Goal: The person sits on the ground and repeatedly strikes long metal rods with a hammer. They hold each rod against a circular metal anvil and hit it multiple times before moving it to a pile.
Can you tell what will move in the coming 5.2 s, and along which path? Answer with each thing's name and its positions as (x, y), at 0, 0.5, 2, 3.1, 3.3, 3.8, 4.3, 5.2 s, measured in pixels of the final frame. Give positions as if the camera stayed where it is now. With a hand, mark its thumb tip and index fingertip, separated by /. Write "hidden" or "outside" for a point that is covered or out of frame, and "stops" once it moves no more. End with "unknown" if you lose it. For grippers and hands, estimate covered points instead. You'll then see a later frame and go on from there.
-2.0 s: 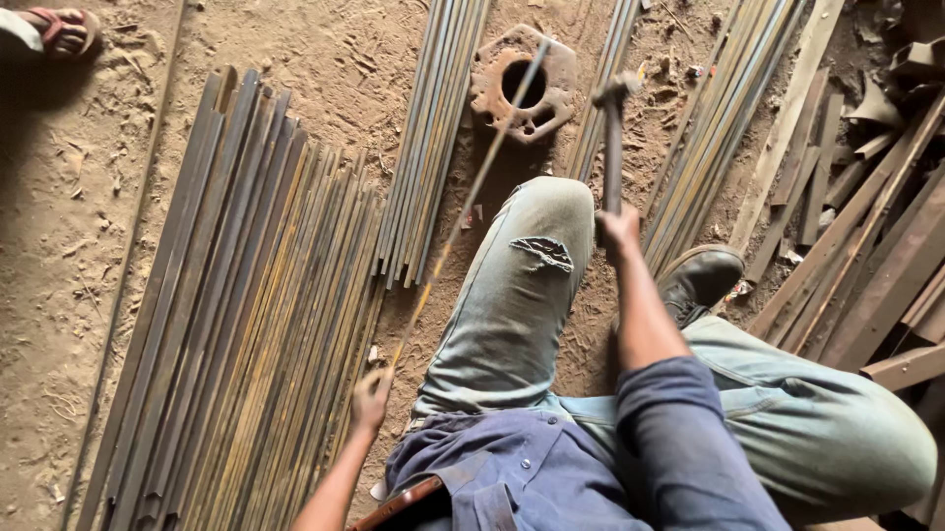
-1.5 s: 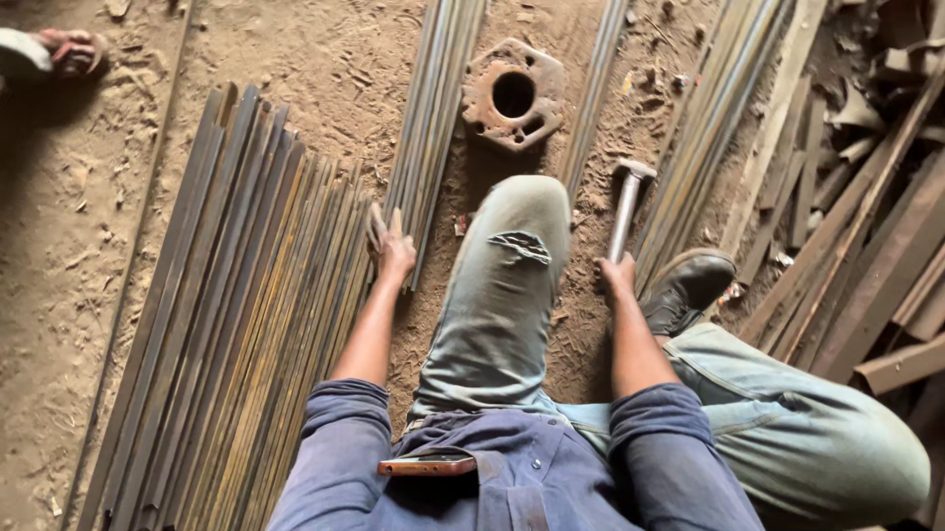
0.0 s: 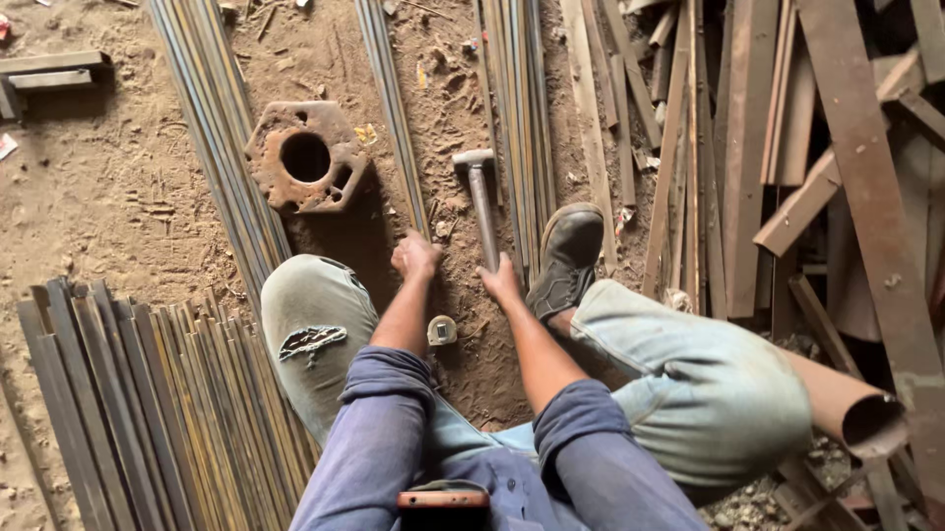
metal hammer: (483, 211) (478, 212) (499, 218) (489, 223) (484, 222) (478, 207) (460, 106) (375, 150)
thin metal rod: hidden (389, 128) (344, 146) (337, 109) (312, 116) (302, 183) (342, 162) (339, 183)
left hand: (435, 246)/(415, 240) (423, 242)/(412, 244) (368, 221)/(397, 175) (326, 123)/(362, 119) (300, 138)/(345, 120) (317, 256)/(332, 274) (358, 226)/(366, 239) (363, 265)/(369, 278)
right hand: (476, 268)/(499, 253) (473, 263)/(492, 250) (489, 274)/(507, 263) (477, 256)/(485, 268) (475, 259)/(484, 271) (480, 252)/(484, 259) (415, 210)/(430, 205) (427, 211)/(436, 209)

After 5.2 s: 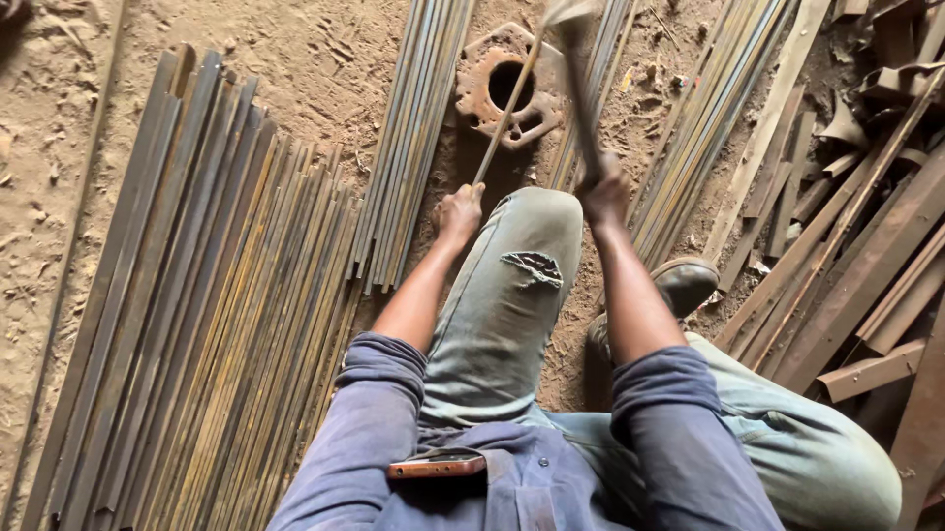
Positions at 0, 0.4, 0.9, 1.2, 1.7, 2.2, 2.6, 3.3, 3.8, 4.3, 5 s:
metal hammer: (580, 91) (562, 147) (556, 123) (559, 133) (565, 153) (637, 100) (566, 127) (558, 125) (541, 141) (539, 123) (536, 150)
thin metal rod: (512, 100) (496, 102) (632, 55) (667, 35) (520, 106) (515, 110) (504, 129) (452, 194) (487, 139) (624, 83) (666, 57)
left hand: (481, 183)/(472, 198) (454, 202)/(452, 217) (632, 108)/(658, 127) (660, 66)/(691, 111) (533, 102)/(522, 127) (459, 201)/(459, 220) (438, 243)/(439, 257) (385, 331)/(389, 342) (460, 217)/(457, 207) (610, 120)/(660, 89) (652, 77)/(684, 123)
right hand: (582, 172)/(588, 176) (574, 219)/(584, 215) (571, 217)/(575, 220) (577, 219)/(576, 213) (572, 217)/(570, 216) (606, 177)/(619, 181) (573, 194)/(589, 192) (582, 178)/(563, 192) (567, 204)/(564, 211) (573, 208)/(555, 218) (559, 221)/(553, 219)

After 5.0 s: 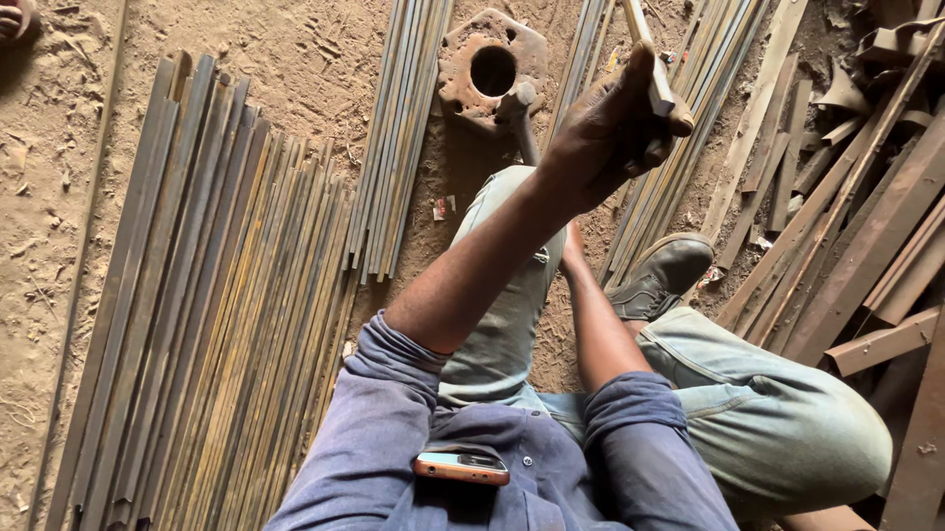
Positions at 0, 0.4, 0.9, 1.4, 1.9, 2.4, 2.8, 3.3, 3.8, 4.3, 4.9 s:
metal hammer: (526, 140) (597, 117) (564, 92) (652, 34) (543, 120) (544, 132) (534, 119) (536, 130) (540, 103) (621, 79) (592, 83)
thin metal rod: (641, 37) (485, 119) (481, 139) (460, 163) (440, 180) (515, 91) (623, 65) (655, 47) (599, 71) (494, 105) (519, 80)
left hand: (628, 58)/(663, 104) (464, 176)/(465, 198) (425, 249)/(430, 270) (384, 316)/(391, 337) (365, 343)/(371, 363) (497, 165)/(524, 152) (608, 105)/(660, 91) (646, 61)/(692, 96) (579, 93)/(619, 133) (468, 183)/(466, 186) (494, 145)/(487, 154)
right hand: (552, 210)/(546, 209) (579, 200)/(587, 191) (566, 156)/(570, 152) (593, 94)/(610, 89) (572, 175)/(566, 180) (558, 195)/(570, 186) (558, 191)/(567, 180) (552, 196)/(561, 187) (551, 205)/(559, 194) (590, 158)/(605, 156) (587, 164)/(597, 148)

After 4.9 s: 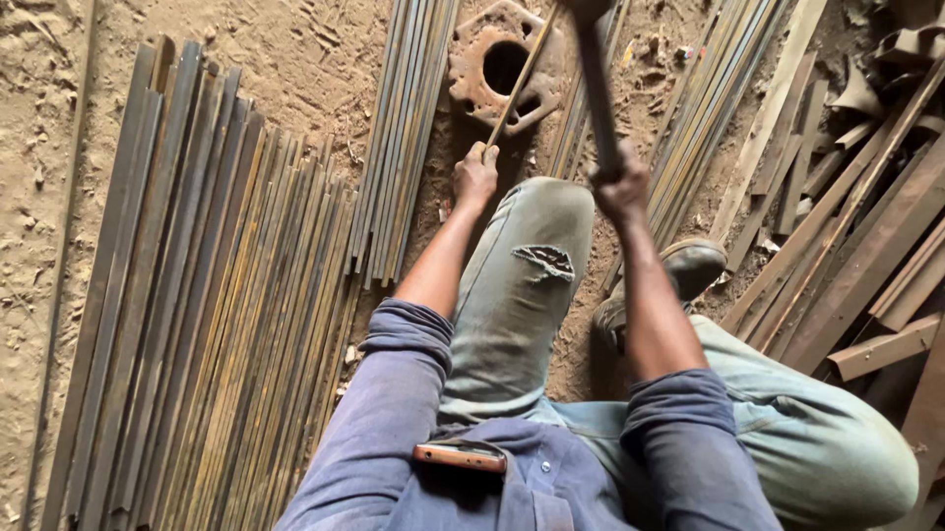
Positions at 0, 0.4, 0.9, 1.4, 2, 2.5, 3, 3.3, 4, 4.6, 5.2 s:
metal hammer: (598, 86) (568, 109) (550, 131) (550, 117) (547, 120) (554, 137) (634, 84) (578, 81) (584, 114) (589, 74) (634, 228)
thin metal rod: (521, 80) (512, 86) (489, 122) (633, 104) (682, 93) (493, 128) (479, 134) (462, 173) (441, 189) (457, 178) outside
left hand: (494, 147)/(488, 156) (479, 168)/(472, 175) (451, 213)/(459, 232) (624, 124)/(660, 153) (670, 92)/(706, 121) (494, 126)/(496, 144) (406, 275)/(408, 286) (383, 311)/(387, 315) (382, 326)/(380, 343) (383, 305)/(372, 331) (356, 48)/(396, 43)
right hand: (592, 170)/(602, 154) (588, 173)/(585, 173) (568, 200)/(576, 202) (569, 202)/(576, 197) (572, 204)/(569, 200) (568, 208)/(559, 206) (595, 156)/(606, 150) (580, 161)/(584, 152) (576, 196)/(586, 182) (595, 123)/(595, 141) (638, 238)/(613, 264)

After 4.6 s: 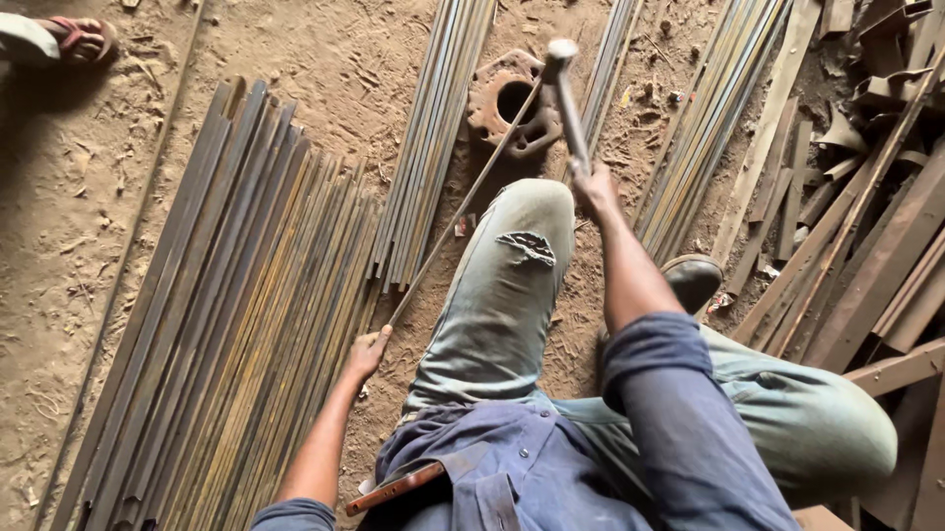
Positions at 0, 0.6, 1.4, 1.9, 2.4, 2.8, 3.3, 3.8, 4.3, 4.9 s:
metal hammer: (570, 115) (622, 249) (616, 250) (613, 243) (605, 248) (603, 241) (616, 139) (603, 108) (561, 120) (619, 189)
thin metal rod: (462, 208) (389, 24) (580, 115) (648, 102) (638, 95) (555, 136) (509, 158) (497, 179) (460, 239) (427, 146)
left hand: (394, 322)/(382, 349) (384, 59)/(412, 65) (569, 184)/(570, 136) (632, 134)/(679, 124) (626, 114)/(670, 152) (544, 137)/(570, 150) (480, 225)/(482, 242) (452, 283)/(449, 287) (382, 394)/(383, 401) (400, 269)/(399, 270)
right hand: (578, 154)/(579, 170) (626, 258)/(606, 284) (623, 257)/(605, 278) (616, 254)/(599, 276) (609, 259)/(592, 280) (607, 258)/(591, 279) (604, 200)/(602, 198) (614, 153)/(604, 155) (572, 169)/(579, 161) (625, 217)/(629, 222)

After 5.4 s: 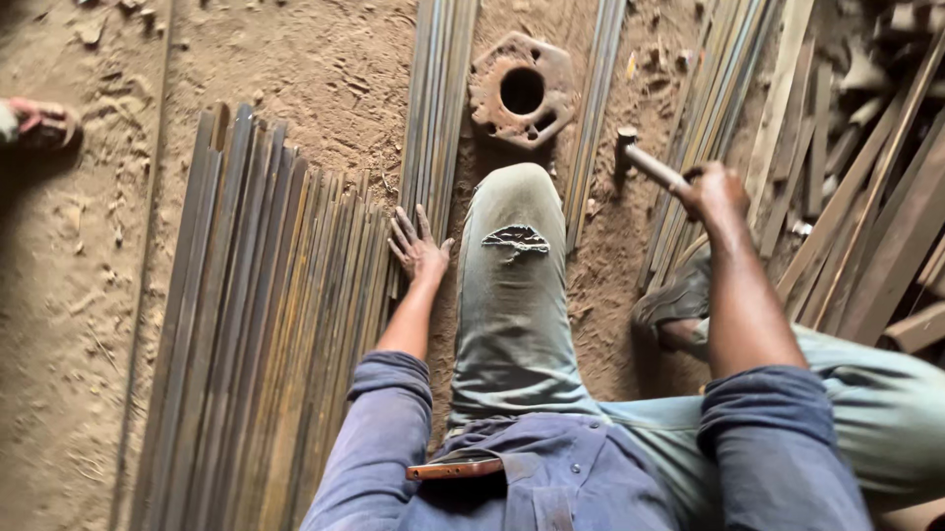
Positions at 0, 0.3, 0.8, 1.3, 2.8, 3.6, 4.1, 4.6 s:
metal hammer: (659, 171) (652, 158) (634, 164) (611, 173) (655, 161) (636, 186) (625, 210) (625, 202)
thin metal rod: hidden hidden hidden hidden (468, 119) (616, 28) outside (528, 92)
left hand: (452, 242)/(415, 205) (444, 237)/(410, 202) (543, 112)/(532, 82) (522, 245)/(514, 232) (455, 144)/(446, 154) (618, 79)/(628, 111) outside/(687, 47) (529, 109)/(538, 123)
right hand: (684, 192)/(686, 179) (672, 180)/(685, 167) (656, 179)/(663, 174) (622, 194)/(638, 184) (669, 189)/(677, 179) (635, 228)/(657, 202) (606, 239)/(617, 233) (613, 227)/(616, 257)

